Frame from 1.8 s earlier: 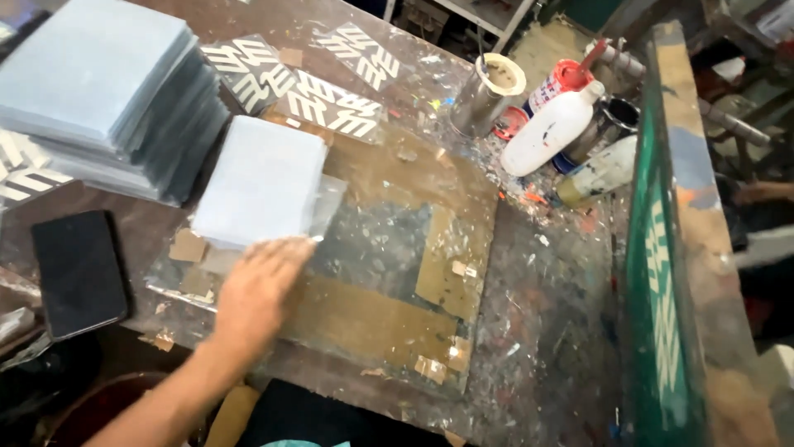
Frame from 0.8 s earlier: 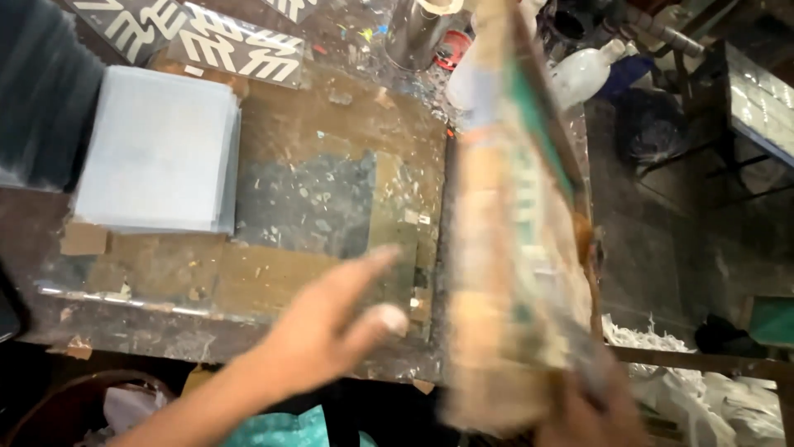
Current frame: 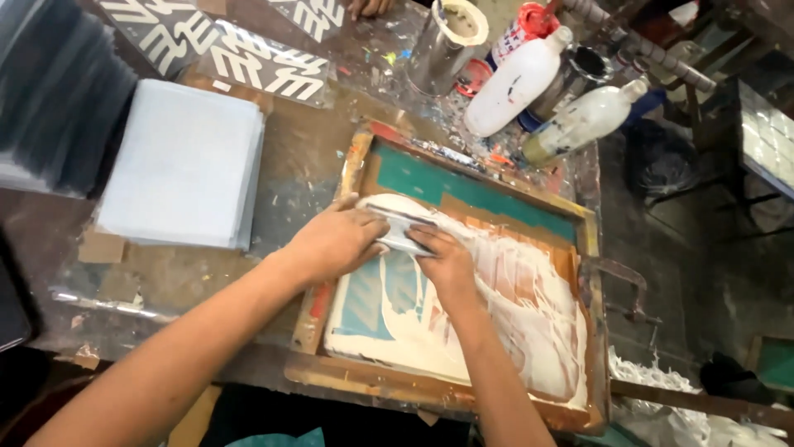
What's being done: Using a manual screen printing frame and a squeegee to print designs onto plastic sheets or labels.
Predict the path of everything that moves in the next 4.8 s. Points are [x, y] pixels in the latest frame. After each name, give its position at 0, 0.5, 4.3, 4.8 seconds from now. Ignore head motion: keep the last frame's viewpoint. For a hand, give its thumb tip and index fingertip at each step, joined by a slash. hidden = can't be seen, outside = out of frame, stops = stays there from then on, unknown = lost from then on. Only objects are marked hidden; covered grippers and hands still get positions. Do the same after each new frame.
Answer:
small metal squeegee: [399, 231] [379, 377] hidden hidden
clear plastic sheet: hidden hidden [296, 193] [396, 236]
left hand: [382, 253]/[383, 228] [345, 411]/[343, 362] [322, 264]/[340, 233] [434, 335]/[424, 274]
right hand: [418, 264]/[409, 240] [414, 408]/[396, 371] unknown

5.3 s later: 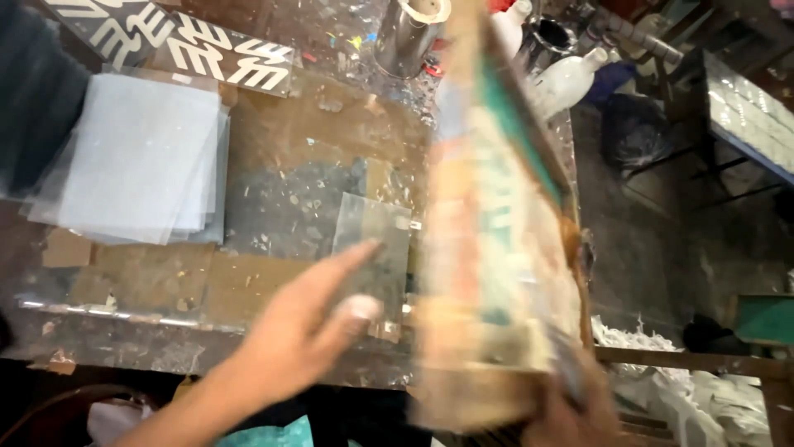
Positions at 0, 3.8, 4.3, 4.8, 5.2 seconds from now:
wooden screen printing frame: [502, 223] hidden [448, 248] [428, 253] [428, 253]
small metal squeegee: [564, 363] hidden [447, 334] [363, 240] [358, 303]
left hand: [372, 316]/[372, 252] [412, 366]/[401, 297] [319, 286]/[314, 246] [350, 253]/[344, 223] [329, 340]/[338, 306]

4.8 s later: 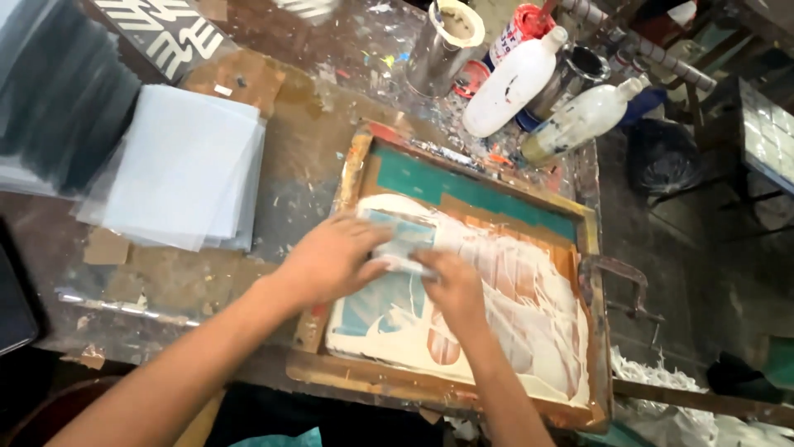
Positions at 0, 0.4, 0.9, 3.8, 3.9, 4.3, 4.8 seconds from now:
wooden screen printing frame: [459, 276] [459, 276] [453, 273] hidden hidden [585, 226] [437, 249]
small metal squeegee: [399, 246] [388, 307] [410, 354] hidden hidden [684, 343] [557, 345]
clear plastic sheet: hidden hidden hidden [413, 187] [405, 201] [387, 246] hidden
left hand: [387, 258]/[384, 228] [358, 341]/[369, 308] [318, 324]/[306, 282] [444, 283]/[436, 230] [443, 304]/[436, 245] [413, 353]/[412, 300] [304, 256]/[299, 233]
right hand: [427, 281]/[415, 255] [407, 350]/[397, 312] [431, 386]/[426, 357] unknown

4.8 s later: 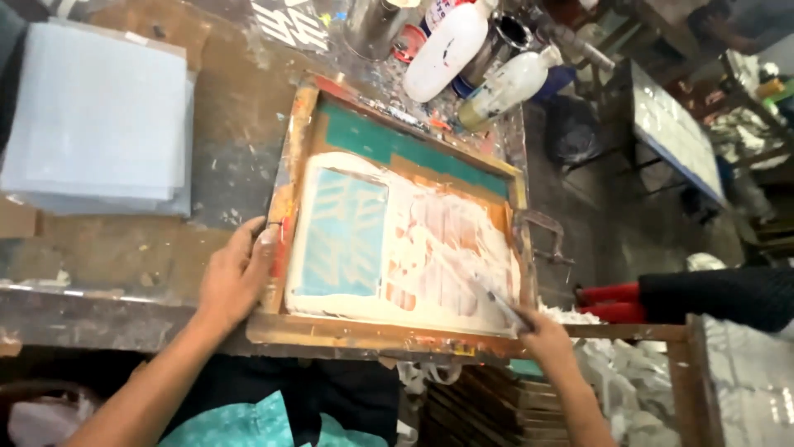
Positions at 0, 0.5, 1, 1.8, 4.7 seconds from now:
wooden screen printing frame: [397, 230] [402, 242] [416, 239] [420, 225] [474, 205]
small metal squeegee: [506, 308] [442, 271] [443, 323] [352, 308] [524, 315]
left hand: [273, 240]/[262, 219] [279, 247]/[268, 229] [299, 273]/[280, 244] [328, 337]/[332, 301] [385, 284]/[378, 229]
right hand: [525, 333]/[517, 303] [436, 285]/[443, 276] [458, 346]/[451, 317] [381, 333]/[364, 302] [491, 327]/[497, 299]

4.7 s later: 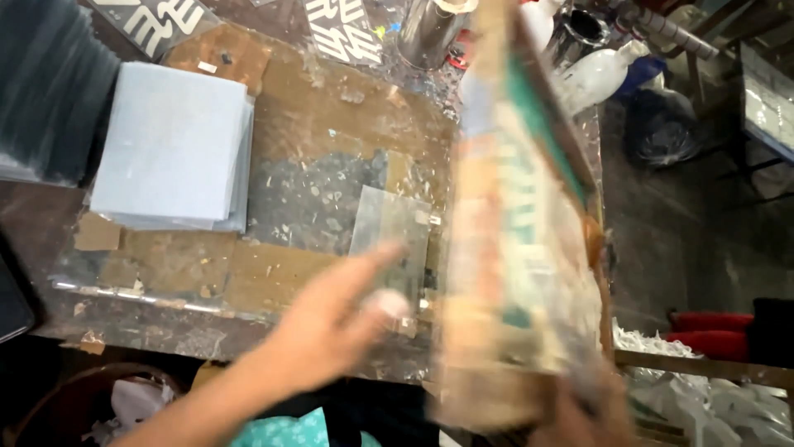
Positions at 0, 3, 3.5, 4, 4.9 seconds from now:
wooden screen printing frame: [521, 223] hidden hidden [518, 211] [465, 236]
small metal squeegee: [577, 360] hidden hidden [574, 335] [389, 256]
clear plastic sheet: hidden [199, 165] [395, 180] outside outside
left hand: [404, 320]/[401, 256] [222, 255]/[229, 200] [443, 292]/[430, 234] [404, 312]/[405, 254] [361, 289]/[369, 257]

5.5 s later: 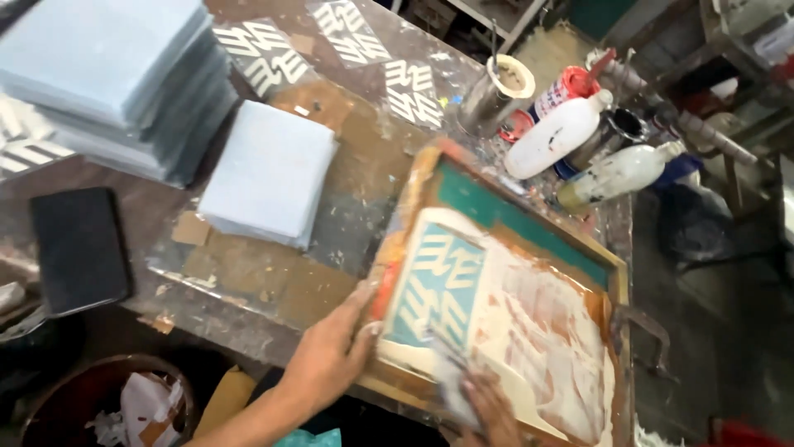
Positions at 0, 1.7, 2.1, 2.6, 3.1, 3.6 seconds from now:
wooden screen printing frame: [496, 304] hidden hidden hidden [491, 279] [486, 273]
small metal squeegee: [457, 382] hidden hidden hidden [450, 357] [435, 228]
clear plastic sheet: hidden [313, 181] [391, 229] [428, 259] hidden hidden
left hand: [373, 327]/[370, 281] [310, 251]/[321, 217] [421, 311]/[417, 267] [443, 381]/[447, 322] [379, 265]/[368, 254] [421, 248]/[424, 228]

